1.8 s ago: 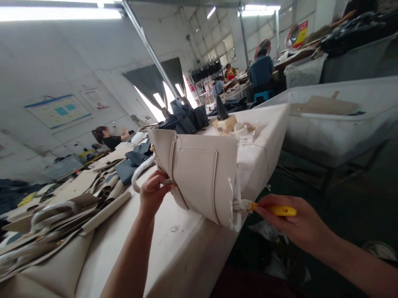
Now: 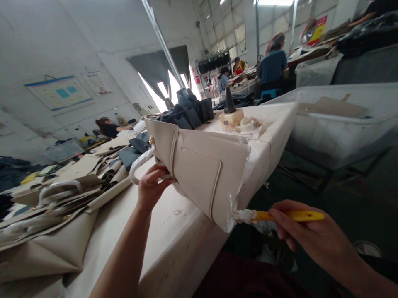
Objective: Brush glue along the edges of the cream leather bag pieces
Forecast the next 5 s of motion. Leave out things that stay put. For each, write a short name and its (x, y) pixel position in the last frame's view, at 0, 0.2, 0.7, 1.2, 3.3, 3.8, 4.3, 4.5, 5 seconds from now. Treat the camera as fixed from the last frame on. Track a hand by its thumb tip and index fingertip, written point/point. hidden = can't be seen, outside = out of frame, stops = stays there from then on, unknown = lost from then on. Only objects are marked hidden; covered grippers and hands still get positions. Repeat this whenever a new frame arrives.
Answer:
cream leather handbag: (199, 171) (198, 175) (190, 176) (190, 177) (148, 164) (145, 210) (151, 230) (150, 234) (151, 241)
yellow glue brush: (278, 216) (267, 224) (280, 206) (270, 185) hidden (256, 121) stops
left hand: (175, 179)/(171, 179) (175, 182)/(170, 182) (171, 184)/(169, 184) (170, 184)/(168, 184) (102, 157)/(94, 155) (98, 194)/(93, 199) (128, 213)/(125, 213) (123, 226)/(123, 215) (135, 290)/(145, 260)
right hand: (269, 211)/(267, 218) (264, 212)/(263, 222) (274, 204)/(271, 207) (274, 173)/(273, 184) unknown

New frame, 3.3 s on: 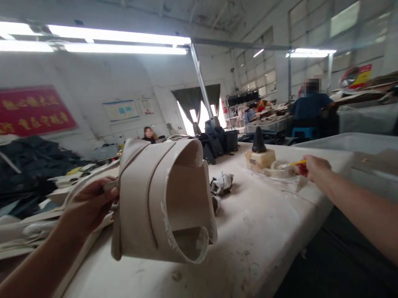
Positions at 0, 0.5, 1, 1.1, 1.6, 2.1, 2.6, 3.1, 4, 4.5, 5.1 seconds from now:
cream leather handbag: (163, 199) (142, 260) (141, 289) (136, 297) outside stops
stained wiping rag: (215, 204) (215, 204) (215, 204) (215, 204) (215, 204) (215, 204) (193, 196) (194, 207) (196, 236) outside (184, 283)
left hand: (122, 191)/(116, 186) (104, 230)/(99, 232) (126, 257)/(124, 252) (114, 277)/(120, 256) outside unknown

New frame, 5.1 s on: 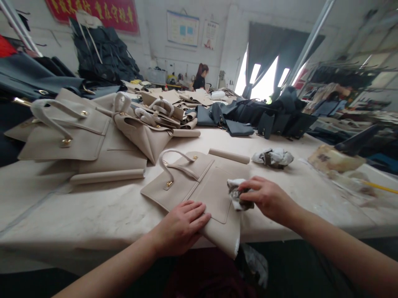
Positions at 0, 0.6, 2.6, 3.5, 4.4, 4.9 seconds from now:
cream leather handbag: (199, 190) (199, 190) (209, 204) (210, 207) (180, 114) (175, 83)
stained wiping rag: (239, 194) (233, 236) (254, 143) hidden hidden (241, 183)
left hand: (201, 234)/(211, 217) (203, 231)/(212, 216) (188, 166)/(184, 166) (184, 168)/(183, 167) (166, 71)/(172, 67) outside
right hand: (251, 192)/(243, 199) (240, 236)/(236, 246) (261, 142)/(251, 135) unknown

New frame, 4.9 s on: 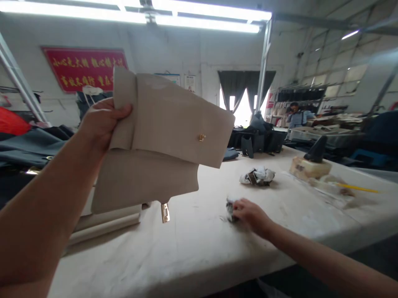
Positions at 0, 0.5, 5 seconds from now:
cream leather handbag: (162, 139) (157, 150) (180, 202)
stained wiping rag: (232, 210) (247, 193) (237, 189)
left hand: (136, 109)/(137, 103) (141, 118)/(139, 113) (157, 186)/(155, 182)
right hand: (242, 214)/(238, 220) (254, 206)/(245, 202) (170, 123)/(169, 120)

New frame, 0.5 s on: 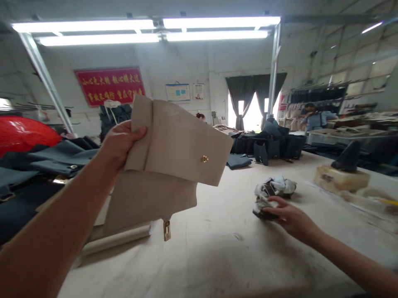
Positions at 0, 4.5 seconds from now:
cream leather handbag: (168, 161) (191, 216)
stained wiping rag: (264, 208) (255, 206)
left hand: (152, 131)/(150, 125) (168, 197)/(165, 193)
right hand: (274, 224)/(262, 218) (180, 133)/(179, 130)

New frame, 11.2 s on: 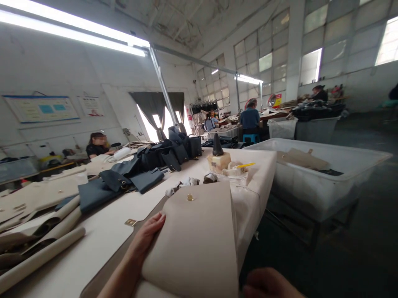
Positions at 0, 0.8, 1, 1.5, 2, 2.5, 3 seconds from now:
yellow glue brush: (244, 166) (242, 160) (245, 161) (244, 162) (251, 190) (245, 198) (245, 196)
cream leather handbag: (190, 244) (190, 229) (187, 230) (183, 237) (183, 245) (184, 253) (184, 253)
left hand: (172, 216)/(175, 210) (170, 217)/(171, 214) (169, 215)/(169, 212) (166, 211)/(170, 210) unknown

